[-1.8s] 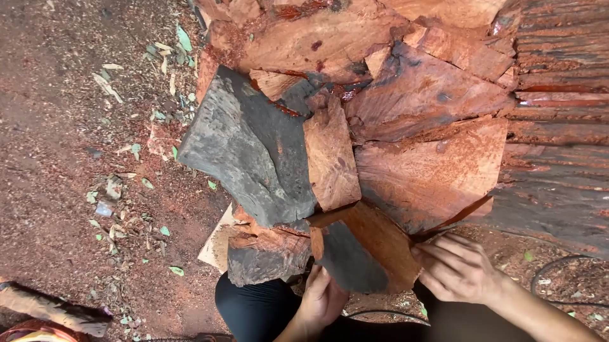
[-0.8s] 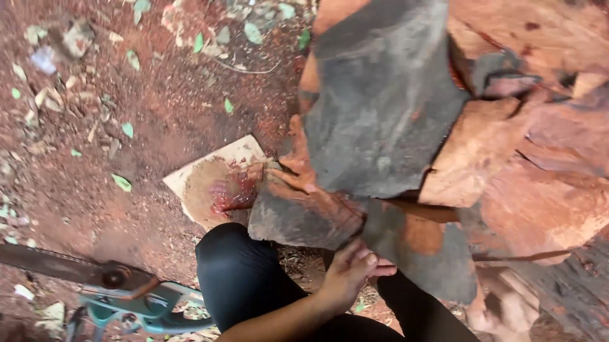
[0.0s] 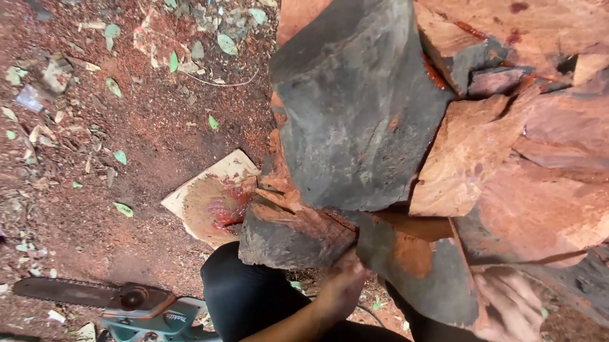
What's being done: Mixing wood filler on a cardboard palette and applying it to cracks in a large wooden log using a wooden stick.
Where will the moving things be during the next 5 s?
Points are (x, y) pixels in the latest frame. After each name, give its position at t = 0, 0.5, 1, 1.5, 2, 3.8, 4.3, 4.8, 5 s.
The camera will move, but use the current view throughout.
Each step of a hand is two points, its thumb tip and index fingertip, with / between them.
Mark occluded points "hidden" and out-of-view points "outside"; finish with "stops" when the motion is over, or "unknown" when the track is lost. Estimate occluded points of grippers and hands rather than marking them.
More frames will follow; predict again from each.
angular reddish wood block with dark face: (421, 268) (402, 281) (405, 276) (421, 262) (419, 234) (378, 223) (365, 244) (413, 211) (413, 211)
left hand: (360, 267)/(379, 247) (335, 278)/(350, 266) (330, 265)/(346, 255) (357, 262)/(377, 242) (382, 312)/(396, 294) (337, 251)/(332, 245) (335, 290)/(329, 292) (187, 276)/(184, 272) (231, 236)/(226, 231)
right hand: (467, 292)/(482, 278) (477, 288)/(484, 278) (495, 269)/(491, 264) (476, 287)/(487, 280) (478, 265)/(498, 256) unknown

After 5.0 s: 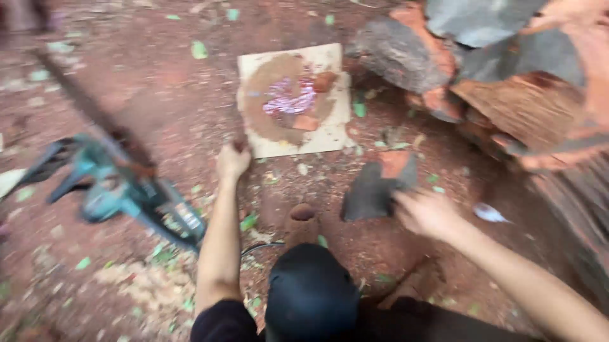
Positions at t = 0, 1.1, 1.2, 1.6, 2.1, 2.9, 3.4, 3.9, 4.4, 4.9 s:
cardboard palette with red filler: (293, 100) (293, 100) (293, 100) (293, 100) (293, 100) (249, 90) (200, 63) (196, 57) (278, 120) (296, 132)
flat wooden mixing stick: (298, 122) (298, 122) (298, 122) (298, 122) (298, 122) (286, 107) (319, 85) (329, 92) (329, 120) (314, 140)
flat dark bark offcut with orange patch: (378, 187) (384, 233) (378, 247) (366, 285) hidden hidden hidden hidden hidden hidden
left hand: (249, 146)/(242, 143) (361, 226)/(359, 226) (359, 217)/(358, 216) (348, 233)/(349, 233) (271, 169)/(270, 167) (234, 142)/(233, 138) (192, 124)/(191, 109) (170, 122)/(164, 99) (246, 163)/(241, 158) (285, 183)/(284, 181)
right hand: (406, 211)/(401, 195) (382, 215)/(397, 189) (377, 230)/(391, 202) (371, 276)/(389, 249) (343, 183)/(348, 183) (299, 118)/(305, 112) (332, 100)/(336, 95) (341, 104)/(346, 100) (348, 124)/(349, 123) (324, 154)/(320, 139)

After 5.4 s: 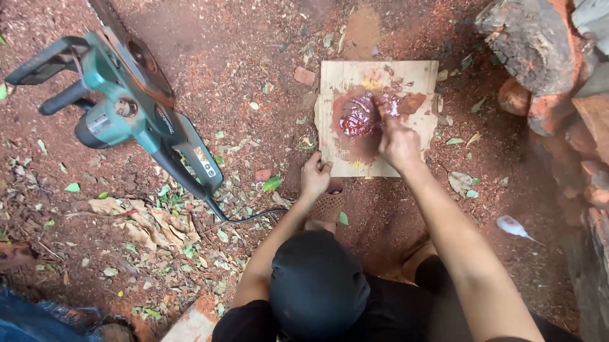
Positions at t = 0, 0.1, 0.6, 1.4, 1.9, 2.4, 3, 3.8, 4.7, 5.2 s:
angular reddish wood block with dark face: (594, 114) (594, 114) (594, 114) (594, 114) (594, 114) (594, 114) (594, 114) outside (453, 193) (382, 220)
cardboard palette with red filler: (377, 119) (376, 118) (375, 115) (378, 113) (378, 110) (376, 112) (394, 109) stops
flat wooden mixing stick: (383, 112) (371, 126) (403, 119) (378, 111) (353, 140) (354, 125) (477, 168) outside outside outside
left hand: (329, 164)/(327, 163) (329, 164)/(327, 161) (331, 163)/(327, 158) (335, 162)/(330, 155) (331, 160)/(330, 152) (332, 162)/(329, 156) (336, 153)/(326, 146) (592, 130)/outside (468, 240)/(508, 150) (383, 223)/(390, 178)
right hand: (384, 126)/(380, 111) (376, 137)/(370, 120) (408, 133)/(408, 125) (387, 128)/(383, 120) (367, 150)/(365, 148) (370, 133)/(362, 126) (446, 163)/(437, 155) outside outside outside

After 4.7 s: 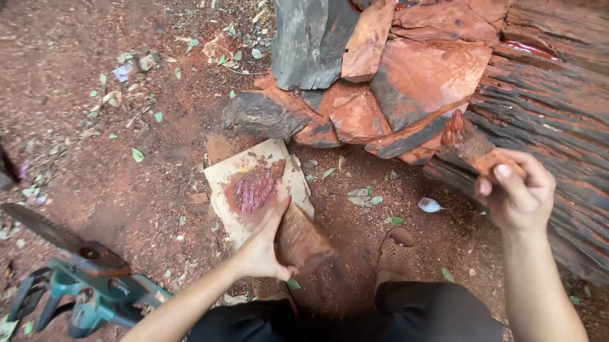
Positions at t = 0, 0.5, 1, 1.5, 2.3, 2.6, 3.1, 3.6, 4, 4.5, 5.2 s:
angular reddish wood block with dark face: (303, 239) (315, 277) (318, 273) (318, 270) (319, 271) (321, 267) (326, 266) (327, 262) (329, 262) stops
flat wooden mixing stick: (476, 149) (425, 149) (406, 143) (411, 134) (417, 127) (401, 145) (381, 136) (375, 130) (332, 116) (326, 117) (371, 107)
left hand: (300, 278)/(287, 198) (303, 287)/(299, 243) (311, 284)/(299, 242) (311, 279)/(300, 239) (311, 277)/(301, 239) (314, 278)/(303, 236) (319, 279)/(308, 234) (320, 275)/(308, 231) (317, 270)/(307, 234) stops
right hand: (500, 173)/(500, 157) (446, 166)/(440, 148) (431, 160)/(413, 147) (435, 147)/(412, 137) (435, 133)/(417, 128) (414, 166)/(400, 156) (381, 148)/(381, 134) (380, 156)/(372, 138) (342, 123)/(337, 109) (340, 142)/(329, 128) (388, 102)/(399, 106)

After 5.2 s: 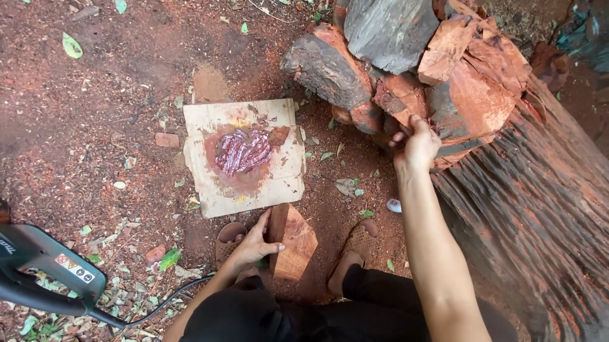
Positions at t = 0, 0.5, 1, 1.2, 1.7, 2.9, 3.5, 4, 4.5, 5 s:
angular reddish wood block with dark face: (291, 241) (292, 241) (294, 242) (293, 241) (287, 237) (286, 234) (265, 259) (260, 259) (260, 257) (257, 255)
flat wooden mixing stick: (400, 114) (390, 108) (423, 103) (420, 119) (408, 144) (455, 162) (264, 164) (253, 164) (234, 158) (209, 176)
left hand: (283, 250)/(271, 209) (282, 248)/(271, 208) (283, 249)/(273, 208) (283, 247)/(274, 207) (278, 244)/(269, 204) (277, 239)/(269, 201) (257, 270)/(242, 222) (255, 274)/(239, 224) stops
right hand: (421, 116)/(423, 123) (388, 124)/(392, 114) (432, 115)/(430, 111) (433, 130)/(430, 126) (406, 169)/(401, 151) (472, 161)/(468, 165) (278, 170)/(276, 163) (264, 175)/(263, 169) (247, 168)/(242, 161) (224, 180)/(210, 174)

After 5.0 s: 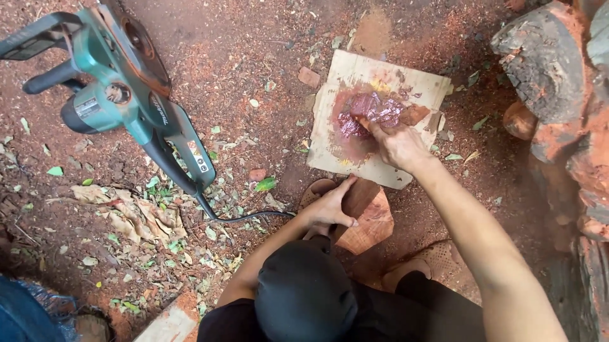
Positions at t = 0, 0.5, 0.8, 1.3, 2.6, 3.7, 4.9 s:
angular reddish wood block with dark face: (364, 217) (363, 217) (372, 218) (377, 222) (376, 223) (367, 215) (367, 216)
flat wooden mixing stick: (367, 124) (354, 126) (387, 143) outside outside (407, 115) (406, 119)
left hand: (353, 228)/(355, 180) (354, 227)/(357, 179) (362, 223)/(365, 174) (364, 223)/(372, 178) (364, 227)/(370, 179) (352, 222)/(355, 174) (350, 222)/(357, 176)
right hand: (380, 135)/(368, 123) (375, 136)/(356, 123) (410, 155)/(399, 147) outside outside (405, 131)/(414, 131) (404, 133)/(409, 134)

